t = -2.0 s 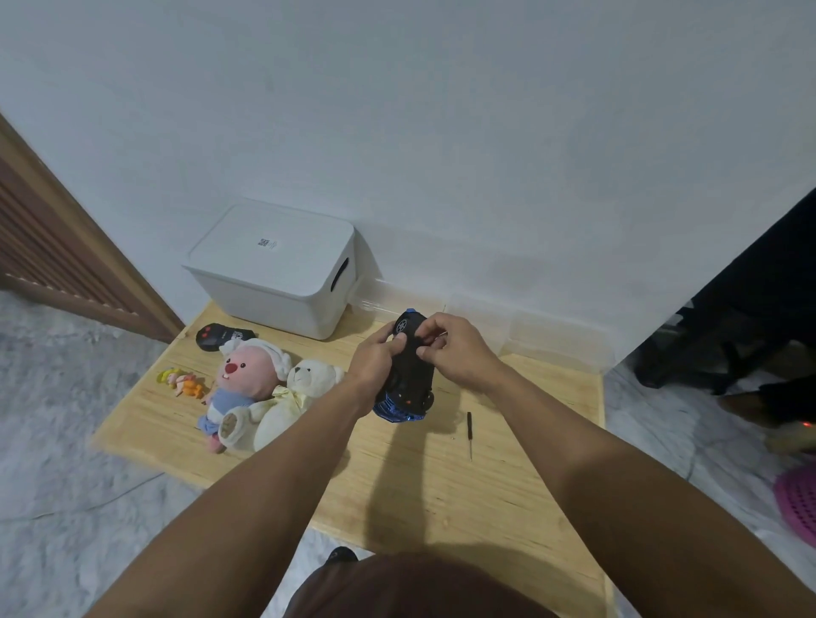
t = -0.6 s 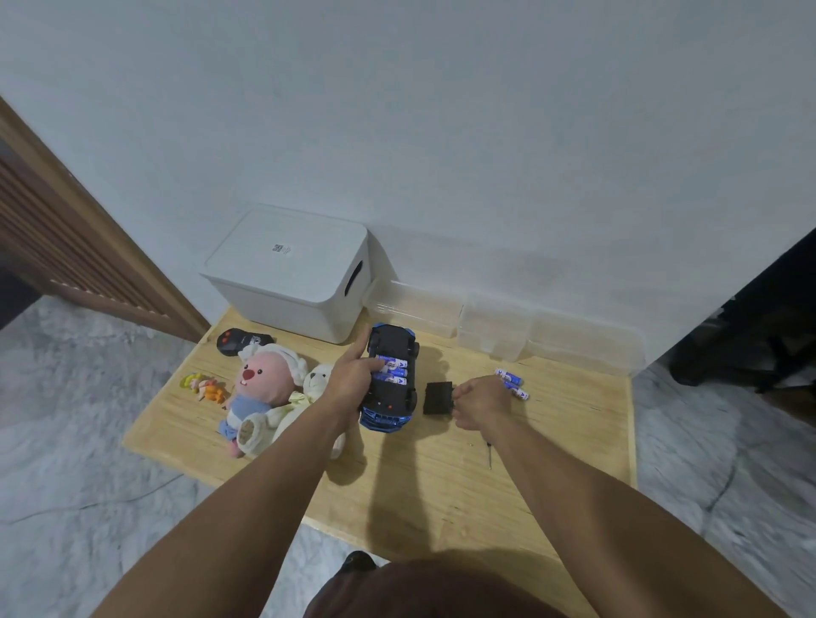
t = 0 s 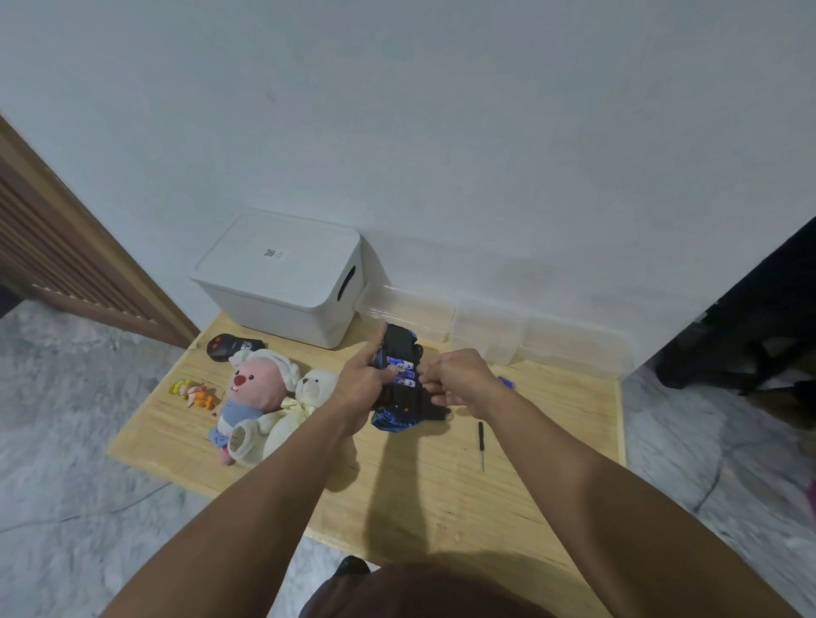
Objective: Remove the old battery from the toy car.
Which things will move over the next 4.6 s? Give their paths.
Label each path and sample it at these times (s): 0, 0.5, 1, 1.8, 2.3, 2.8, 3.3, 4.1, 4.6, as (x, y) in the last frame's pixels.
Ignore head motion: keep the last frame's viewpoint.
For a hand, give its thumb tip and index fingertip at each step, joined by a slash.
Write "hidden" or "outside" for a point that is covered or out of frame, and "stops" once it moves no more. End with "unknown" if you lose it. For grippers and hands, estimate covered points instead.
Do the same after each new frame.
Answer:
blue toy car: (399, 378) (408, 376) (414, 377) (422, 365) (427, 367) (422, 367) (416, 358) (415, 347) (413, 356)
bunch of old blue batteries: (400, 372) (410, 371) (414, 365) (425, 369) (427, 371) (425, 372) (462, 359) (462, 366) (473, 346)
left hand: (397, 373)/(389, 326) (406, 394)/(403, 326) (419, 395)/(405, 324) (423, 394)/(411, 320) (433, 400)/(413, 319) (426, 396)/(409, 324) (419, 384)/(407, 307) (421, 380)/(402, 306) (420, 383)/(409, 345)
right hand: (423, 378)/(418, 373) (431, 376)/(423, 369) (422, 350)/(430, 356) (421, 360)/(418, 355) (418, 360)/(431, 349) (427, 362)/(425, 364) (450, 344)/(439, 348) (437, 350)/(435, 359) (463, 329)/(453, 326)

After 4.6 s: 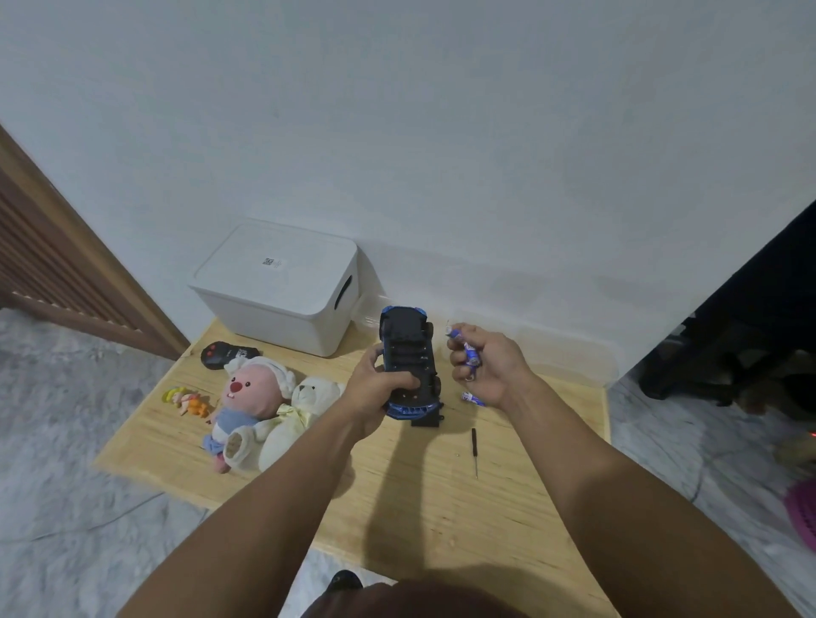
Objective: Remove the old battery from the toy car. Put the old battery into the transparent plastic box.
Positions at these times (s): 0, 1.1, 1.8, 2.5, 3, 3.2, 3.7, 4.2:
blue toy car: (409, 363) (400, 417) (401, 424) (387, 419) stops
bunch of old blue batteries: (468, 353) (492, 425) (529, 433) (593, 405) (592, 399) (592, 401) (593, 394) (595, 367)
transparent plastic box with lid: (558, 354) (558, 354) (558, 354) (558, 354) (558, 354) (565, 356) (572, 350) (573, 344)
left hand: (417, 388)/(406, 352) (417, 426)/(390, 399) (419, 441)/(390, 404) (536, 373)/(522, 359) (556, 353)/(541, 354) (556, 340)/(533, 347) (553, 324)/(544, 331) (554, 336)/(527, 321)
right hand: (458, 337)/(449, 333) (473, 403)/(470, 404) (517, 412)/(509, 411) (588, 389)/(587, 383) (590, 385)/(589, 378) (588, 387)/(586, 378) (591, 372)/(591, 371) (603, 364)/(607, 354)

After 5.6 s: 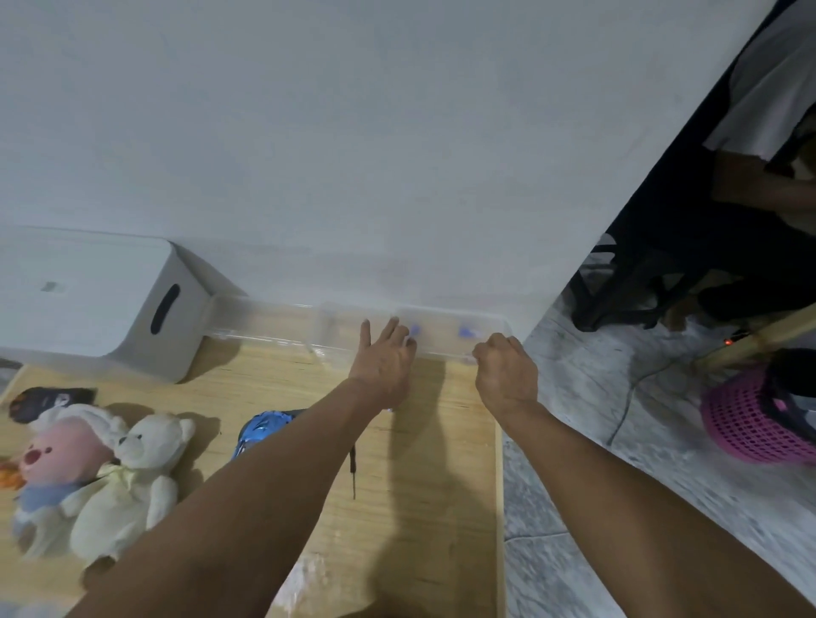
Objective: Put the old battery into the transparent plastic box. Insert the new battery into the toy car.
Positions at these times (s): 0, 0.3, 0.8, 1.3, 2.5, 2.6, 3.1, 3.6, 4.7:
blue toy car: hidden hidden (276, 455) (257, 441) (292, 378) (292, 377) (295, 386) (273, 413) (287, 407)
blue and white battery: (369, 389) (369, 389) (369, 389) (352, 381) (281, 362) (281, 363) (285, 371) (261, 400) (271, 393)
blue and white battery: (379, 395) (379, 395) (379, 395) hidden hidden hidden hidden (371, 382) (284, 398)
left hand: (394, 371)/(409, 333) (376, 385)/(382, 349) (295, 441)/(252, 409) (257, 430)/(228, 417) (250, 364)/(256, 327) (252, 364)/(260, 327) (254, 371)/(258, 335) (232, 399)/(239, 364) (250, 386)/(261, 357)
right hand: (500, 376)/(484, 368) (472, 362)/(454, 354) (392, 403)/(383, 402) (357, 393)/(357, 387) (292, 359)/(294, 360) (296, 360)/(296, 362) (322, 376)/(300, 366) (376, 387)/(371, 380) (277, 406)/(265, 382)

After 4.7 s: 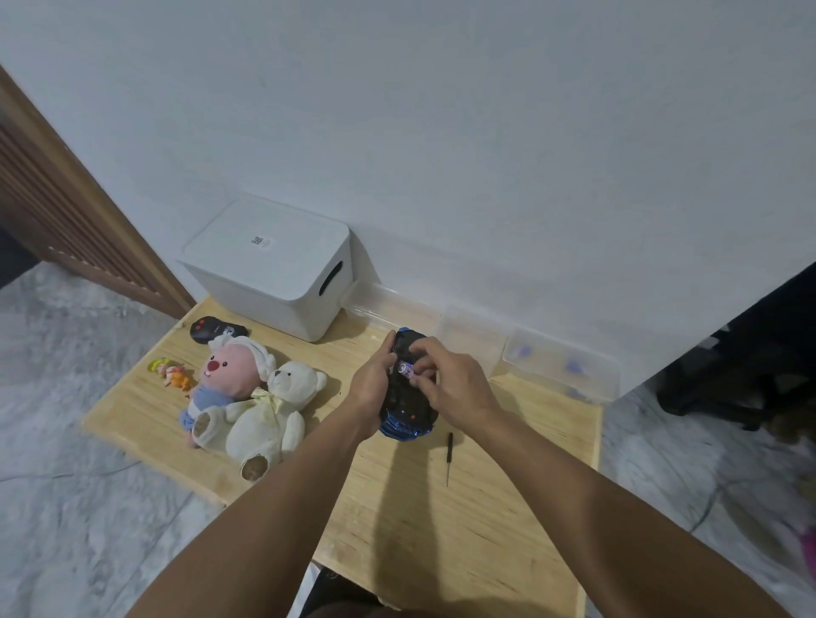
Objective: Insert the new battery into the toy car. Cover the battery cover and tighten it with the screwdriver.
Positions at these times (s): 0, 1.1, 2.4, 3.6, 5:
blue toy car: (407, 385) (395, 387) (401, 377) (348, 396) (360, 387)
black battery cover: hidden hidden hidden (404, 407) (367, 370)
blue and white battery: (405, 367) (400, 373) (401, 360) (351, 380) hidden
blue and white battery: (412, 375) (399, 383) (402, 367) (352, 389) hidden
blue and white battery: (455, 407) (455, 407) (405, 375) (352, 397) (359, 389)
left hand: (396, 354)/(406, 334) (391, 367)/(380, 337) (394, 371)/(404, 334) (344, 388)/(333, 351) (345, 343)/(372, 353)
right hand: (415, 377)/(410, 354) (437, 372)/(442, 369) (419, 376)/(415, 372) (406, 410)/(415, 387) (370, 360)/(361, 349)

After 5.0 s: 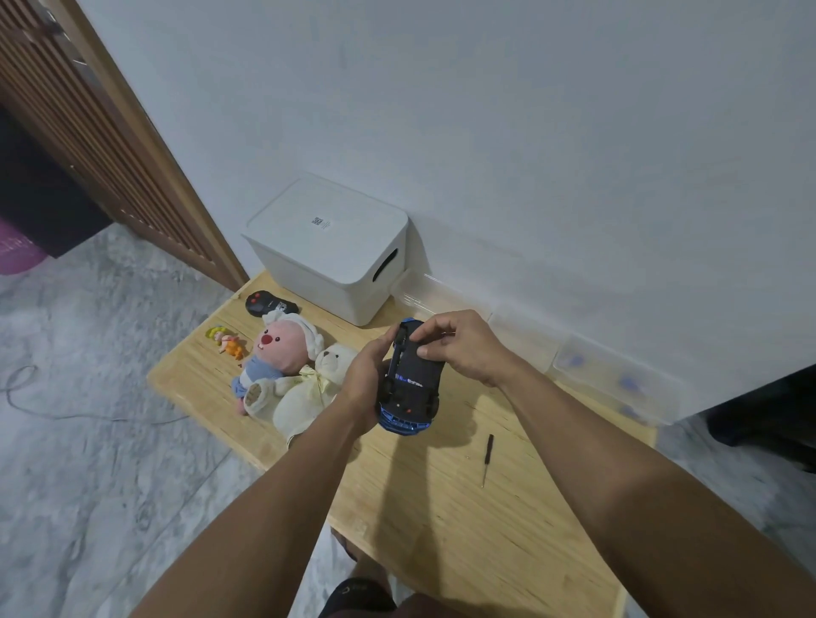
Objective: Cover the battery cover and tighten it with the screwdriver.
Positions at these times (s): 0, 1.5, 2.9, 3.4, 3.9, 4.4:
blue toy car: (409, 378) (415, 414) (429, 407) (432, 401) (436, 398) (434, 389)
black battery cover: (418, 363) (417, 409) (431, 400) (435, 394) (437, 390) (435, 377)
small black screwdriver: (487, 457) (502, 468) (471, 389) (480, 371) (489, 351) (500, 328)
left hand: (398, 333)/(424, 346) (413, 392)/(396, 365) (427, 388)/(419, 350) (431, 381)/(423, 345) (434, 378)/(426, 341) (423, 367)/(428, 329)
right hand: (421, 353)/(413, 341) (489, 436)/(489, 434) (449, 380)/(447, 385) (453, 377)/(447, 377) (454, 379)/(445, 371) (497, 323)/(493, 306)

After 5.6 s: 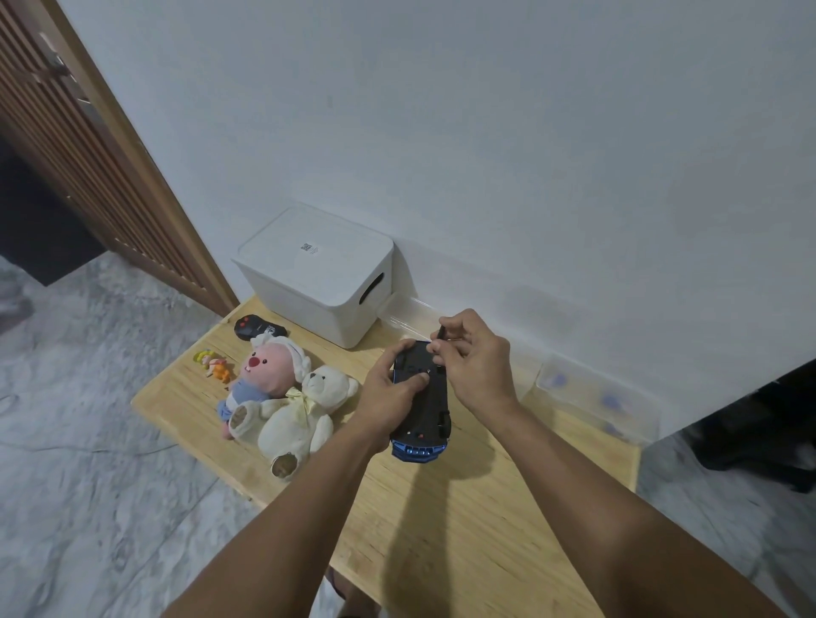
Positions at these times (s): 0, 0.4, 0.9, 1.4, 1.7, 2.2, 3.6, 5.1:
small black screwdriver: (440, 338) (442, 338) (440, 340) (444, 336) (446, 338) (433, 341) (455, 367) (476, 416)
left hand: (428, 375)/(420, 343) (424, 377)/(418, 343) (425, 381)/(420, 346) (425, 380)/(421, 344) (428, 381)/(422, 346) (423, 384)/(418, 348) (409, 399)/(409, 390) (430, 425)/(410, 394)
right hand: (436, 342)/(439, 329) (438, 344)/(441, 331) (435, 346)/(437, 332) (439, 335)/(450, 330) (441, 336)/(452, 331) (438, 339)/(428, 324) (450, 375)/(470, 374) (470, 425)/(471, 416)

